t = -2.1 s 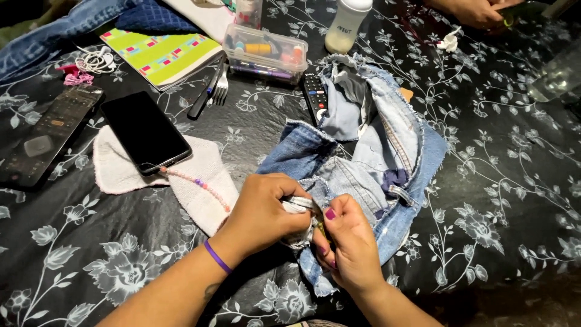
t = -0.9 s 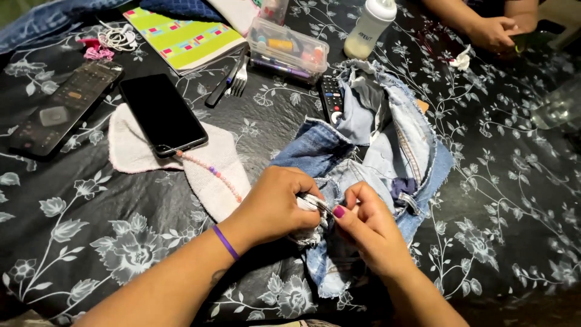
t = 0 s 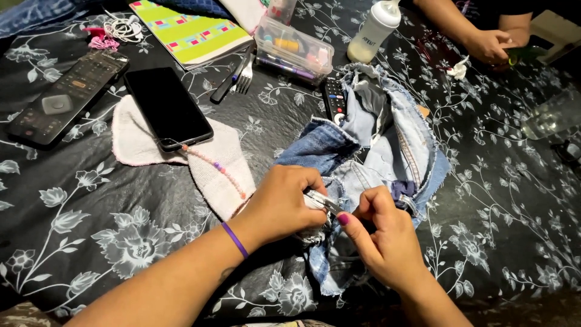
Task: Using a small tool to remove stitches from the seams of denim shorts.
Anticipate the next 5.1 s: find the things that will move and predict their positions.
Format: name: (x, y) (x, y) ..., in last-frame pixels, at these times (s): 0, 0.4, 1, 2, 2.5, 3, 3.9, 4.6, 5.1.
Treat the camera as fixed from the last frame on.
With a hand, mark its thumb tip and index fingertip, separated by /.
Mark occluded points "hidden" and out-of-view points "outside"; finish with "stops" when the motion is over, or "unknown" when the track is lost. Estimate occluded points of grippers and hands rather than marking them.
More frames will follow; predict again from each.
left hand: (320, 215)/(321, 198) (322, 215)/(322, 200) (319, 215)/(323, 201) (324, 216)/(322, 202) (323, 217)/(322, 202) (322, 217)/(324, 203) (333, 219)/(322, 205) stops
right hand: (345, 216)/(364, 217) (344, 215)/(363, 217) (339, 218)/(361, 222) (343, 216)/(364, 209) (344, 210)/(365, 213) (353, 208)/(371, 211) (349, 207)/(364, 211) (350, 203)/(368, 208) (345, 200)/(362, 204)

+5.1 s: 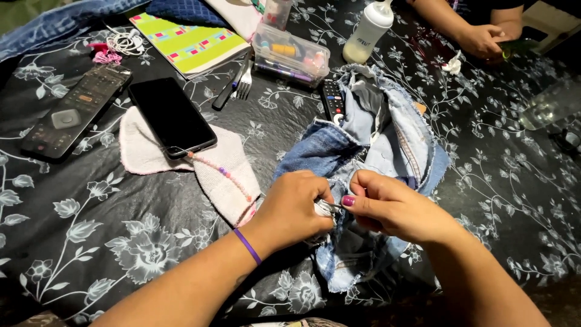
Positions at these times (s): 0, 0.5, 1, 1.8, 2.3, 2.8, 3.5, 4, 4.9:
yellow-handled thread snips: (339, 206) (348, 203) (338, 214) (331, 210) (337, 213) (342, 214) (342, 219) (339, 222) (362, 218)
left hand: (337, 220)/(322, 204) (334, 219)/(324, 201) (328, 219)/(326, 202) (326, 218)/(327, 203) (327, 218)/(327, 202) (327, 218)/(328, 202) (328, 216)/(328, 201) (333, 216)/(328, 203) (334, 202)/(339, 194)
right hand: (345, 198)/(361, 202) (355, 196)/(372, 203) (348, 217)/(371, 223) (341, 215)/(358, 215) (350, 217)/(367, 224) (354, 212)/(369, 227) (353, 206)/(359, 222) (354, 215)/(355, 225) (370, 202)/(370, 211)

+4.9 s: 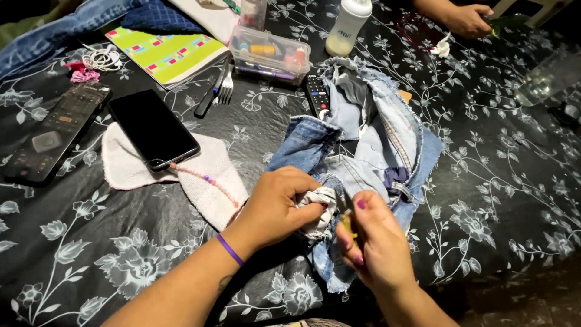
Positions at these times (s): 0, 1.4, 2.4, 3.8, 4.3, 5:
yellow-handled thread snips: (348, 218) (341, 224) (343, 227) (338, 231) (344, 224) (343, 234)
left hand: (318, 204)/(323, 195) (315, 208)/(327, 200) (316, 209)/(327, 201) (318, 210)/(322, 204) (322, 217)/(329, 209) (314, 209)/(325, 199)
right hand: (355, 201)/(355, 211) (347, 207)/(348, 216) (351, 213)/(349, 219) (343, 215)/(344, 223) (352, 201)/(350, 209) (351, 217)/(350, 229)

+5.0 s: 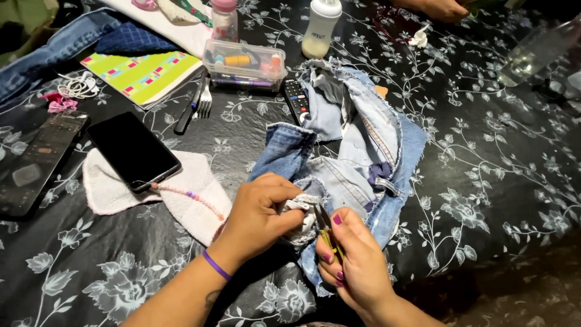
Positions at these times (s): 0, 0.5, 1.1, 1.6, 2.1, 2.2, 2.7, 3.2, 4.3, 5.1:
blue denim shorts: (339, 174) (342, 175) (343, 174) (343, 175) (344, 175) (342, 175) (340, 175) (342, 167) (363, 155) (363, 157)
yellow-handled thread snips: (328, 234) (324, 235) (324, 237) (354, 210) (339, 223) (332, 222) (318, 209) (346, 203) (339, 198) (335, 208)
left hand: (296, 212)/(306, 201) (296, 215)/(306, 207) (297, 215)/(309, 208) (298, 218)/(310, 208) (295, 214)/(306, 205) (295, 214)/(305, 204) (294, 218)/(308, 207) (294, 216)/(305, 200) (330, 216)/(322, 208) (325, 207)/(319, 207)
right hand: (334, 217)/(334, 228) (330, 219)/(330, 226) (330, 220)/(332, 230) (363, 195)/(352, 205) (314, 214)/(341, 201) (310, 217)/(335, 200) (318, 211)/(322, 190) (316, 209)/(335, 188) (322, 208)/(343, 193) (328, 216)/(339, 202)

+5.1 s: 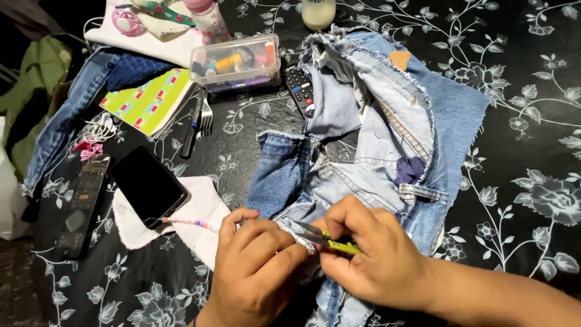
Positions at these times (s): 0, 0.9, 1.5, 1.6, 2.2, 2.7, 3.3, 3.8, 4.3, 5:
blue denim shorts: (361, 174) (366, 174) (370, 173) (368, 174) (356, 177) (339, 181) (329, 184) stops
yellow-handled thread snips: (332, 242) (335, 232) (337, 224) (338, 224) (331, 236) (348, 231) (330, 245) (343, 230) (366, 222) (330, 250)
left hand: (303, 257)/(304, 251) (304, 255)/(308, 249) (319, 255)/(298, 238) (320, 253)/(310, 230) (307, 245)/(297, 246) (308, 248)/(274, 251) (303, 248)/(284, 232) (314, 245)/(296, 236) (318, 247)/(294, 238) (317, 249)/(300, 241)
right hand: (325, 251)/(334, 236) (317, 243)/(331, 228) (317, 237)/(335, 219) (315, 236)/(335, 220) (315, 245)/(323, 223) (327, 223)/(340, 213) (309, 245)/(316, 221) (312, 231)/(326, 202) (344, 214)/(356, 199) (313, 252)/(318, 222)

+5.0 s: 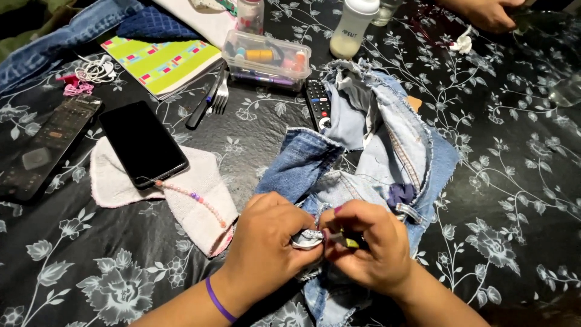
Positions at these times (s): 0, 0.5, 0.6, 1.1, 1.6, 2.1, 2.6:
blue denim shorts: (355, 183) (356, 184) (357, 186) (364, 183) (369, 185) (367, 186) (364, 188)
yellow-handled thread snips: (346, 242) (387, 224) (419, 205) hidden hidden hidden hidden
left hand: (327, 241)/(314, 230) (331, 241)/(311, 230) (330, 243)/(309, 230) (335, 244)/(317, 225) (307, 222)/(301, 229) (311, 224)/(310, 234) (309, 226)/(306, 235)
right hand: (324, 243)/(342, 214) (360, 215)/(392, 209) (389, 207)/(425, 205) (367, 225)/(355, 237) (337, 236)/(333, 240) (318, 245)/(314, 244) (314, 256)/(312, 244)

